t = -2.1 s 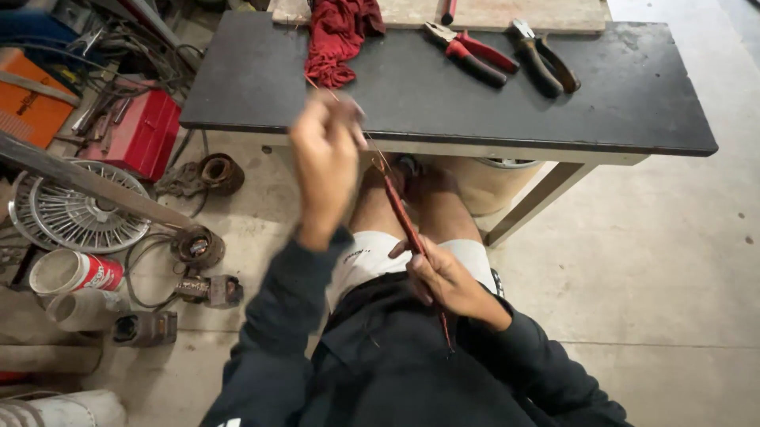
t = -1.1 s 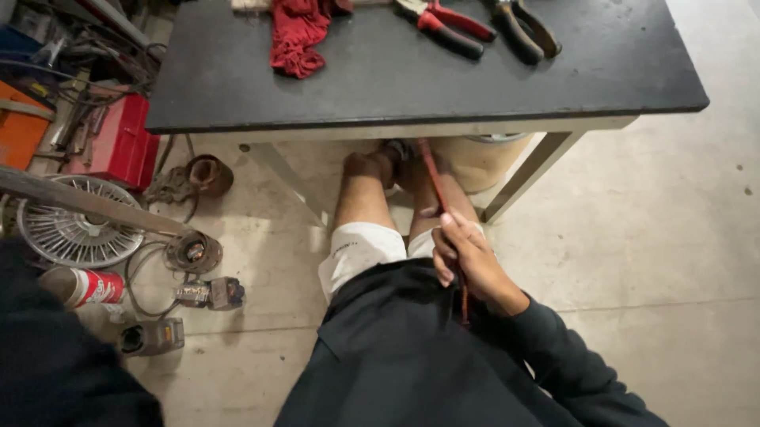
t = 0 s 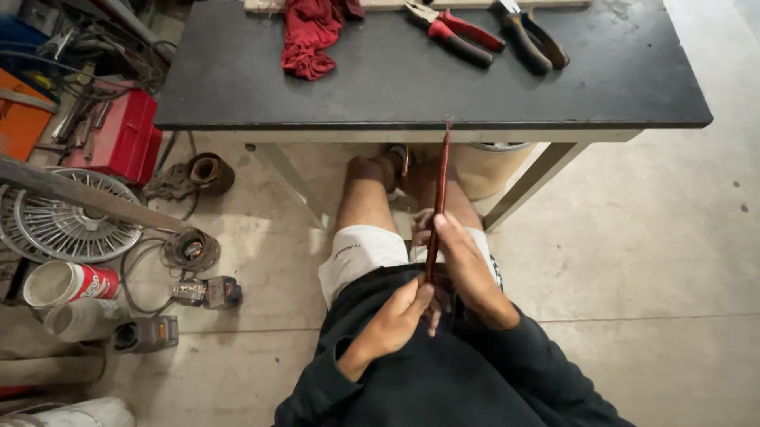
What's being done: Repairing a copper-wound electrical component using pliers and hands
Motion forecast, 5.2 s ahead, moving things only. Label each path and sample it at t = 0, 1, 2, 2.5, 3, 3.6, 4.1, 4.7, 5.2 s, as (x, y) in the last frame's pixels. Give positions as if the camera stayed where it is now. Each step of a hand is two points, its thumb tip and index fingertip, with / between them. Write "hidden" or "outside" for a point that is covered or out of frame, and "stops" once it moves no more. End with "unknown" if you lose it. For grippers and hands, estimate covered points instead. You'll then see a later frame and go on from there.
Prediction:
long copper wire coil: (438, 219) (424, 225) (464, 217) (459, 238) (473, 223) (549, 208) (612, 197) (716, 220) (696, 203)
left hand: (428, 283)/(441, 294) (418, 271)/(443, 289) (402, 265)/(419, 256) (416, 269)/(426, 266) (428, 285)/(428, 273) (400, 283)/(397, 305) (294, 274)/(293, 294) (114, 328)/(119, 349) (52, 350)/(81, 329)
right hand: (442, 217)/(419, 220) (414, 239)/(408, 242) (470, 216)/(460, 200) (468, 210)/(447, 198) (477, 206)/(458, 201) (561, 200)/(536, 184) (626, 191)/(602, 175) (749, 208)/(729, 186) (714, 201)/(692, 182)

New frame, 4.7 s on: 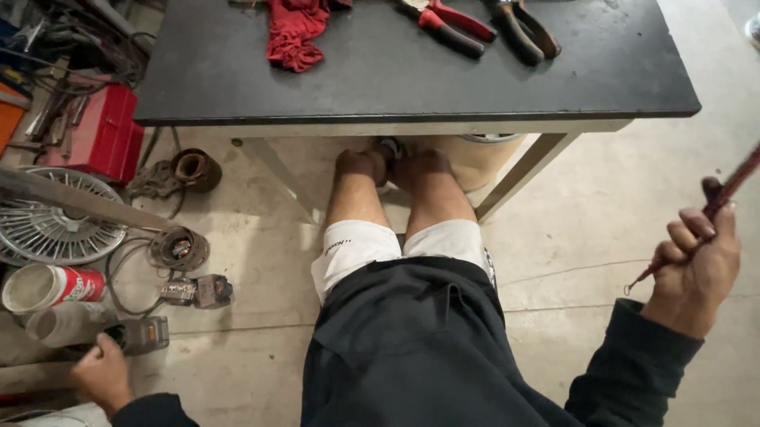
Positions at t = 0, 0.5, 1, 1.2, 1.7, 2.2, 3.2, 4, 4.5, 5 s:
long copper wire coil: (705, 216) (686, 200) (663, 198) (670, 193) (597, 192) (536, 202) (461, 257) (454, 267) (449, 278) (439, 278)
left hand: (100, 331)/(105, 352) (34, 355)/(64, 333) (163, 278)/(170, 278) (227, 277)/(242, 263) (409, 257)/(396, 220) (417, 205)/(402, 185) (411, 270)/(412, 205) (409, 272)/(415, 203) (430, 270)/(421, 210) (401, 251)/(398, 243)
right hand: (737, 205)/(718, 183) (703, 197)/(682, 179) (684, 199)/(669, 176) (681, 198)/(670, 174) (599, 199)/(595, 179) (538, 209)/(533, 187) (485, 278)/(477, 261) (483, 279)/(464, 275) (469, 285)/(450, 280) (460, 287)/(440, 279)

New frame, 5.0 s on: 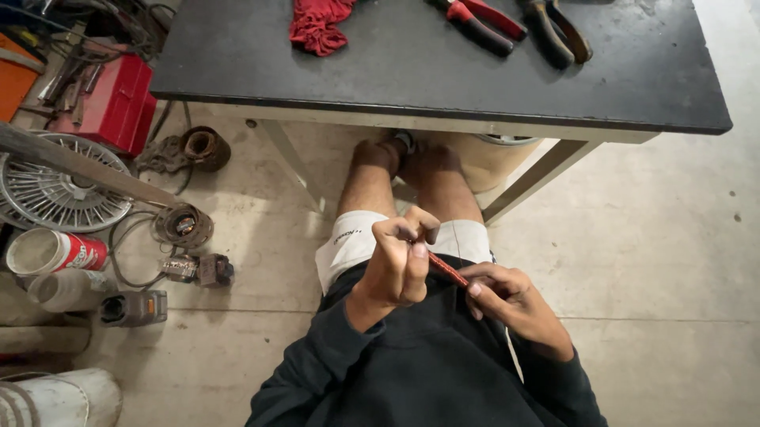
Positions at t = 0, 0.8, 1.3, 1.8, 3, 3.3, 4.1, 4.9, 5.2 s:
long copper wire coil: (454, 274) (451, 264) (504, 234) (589, 235) (456, 235) (449, 239) (501, 219) (497, 222) (505, 223)
left hand: (420, 243)/(416, 234) (429, 234)/(423, 230) (436, 409)/(448, 412) (89, 369)/(103, 367) (399, 231)/(408, 223) (408, 229)/(417, 221) (448, 248)/(450, 242) (460, 247)/(479, 274) (483, 274)/(475, 262)
right hand: (472, 285)/(452, 275) (465, 274)/(450, 260) (509, 233)/(501, 226) (597, 224)/(595, 213) (461, 236)/(452, 225) (434, 244)/(453, 218) (498, 205)/(485, 207) (537, 201)/(509, 222) (550, 199)/(521, 219)

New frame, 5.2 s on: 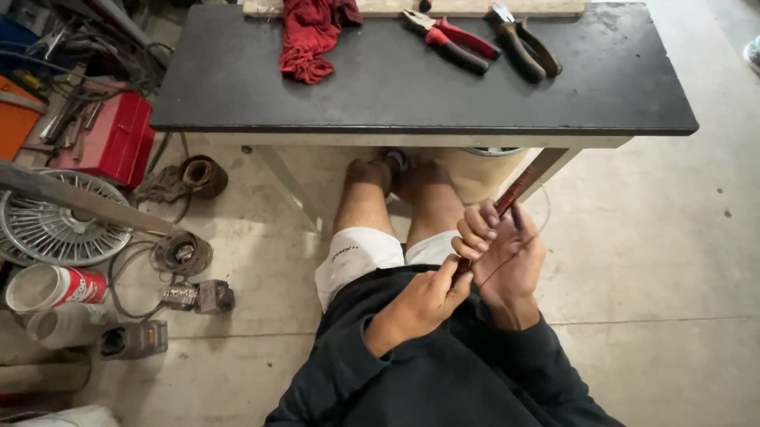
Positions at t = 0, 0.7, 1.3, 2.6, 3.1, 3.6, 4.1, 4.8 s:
long copper wire coil: (487, 225) (468, 224) (420, 229) (120, 230) (267, 234) (263, 226) (154, 247) (191, 247)
left hand: (471, 276)/(463, 266) (453, 277)/(449, 265) (427, 238)/(438, 242) (29, 245)/(65, 228) (224, 222)/(258, 215) (213, 223)/(247, 214) (69, 266)/(92, 249) (101, 270)/(140, 256)
right hand: (525, 199)/(501, 220) (561, 212)/(491, 181) (450, 220)/(436, 212) (571, 249)/(557, 257) (442, 247)/(434, 226) (389, 222)/(355, 203) (463, 229)/(455, 223) (537, 246)/(544, 249)

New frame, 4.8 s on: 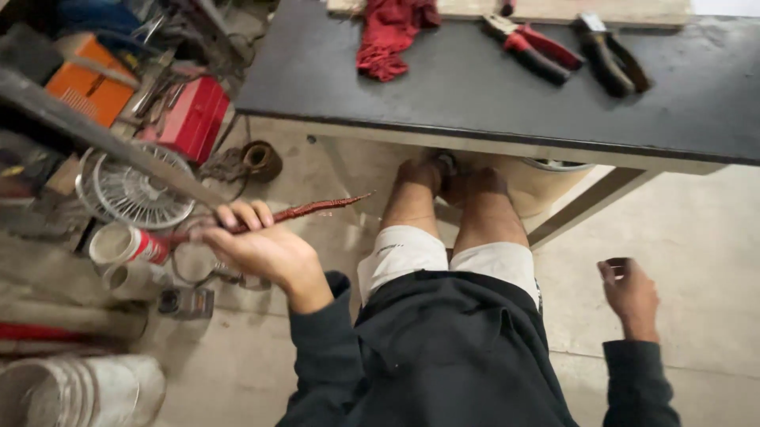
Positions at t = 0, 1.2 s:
long copper wire coil: (267, 219) (361, 232)
left hand: (195, 229)/(225, 222) (307, 217)/(319, 220)
right hand: (604, 266)/(610, 271) (718, 280)/(683, 258)

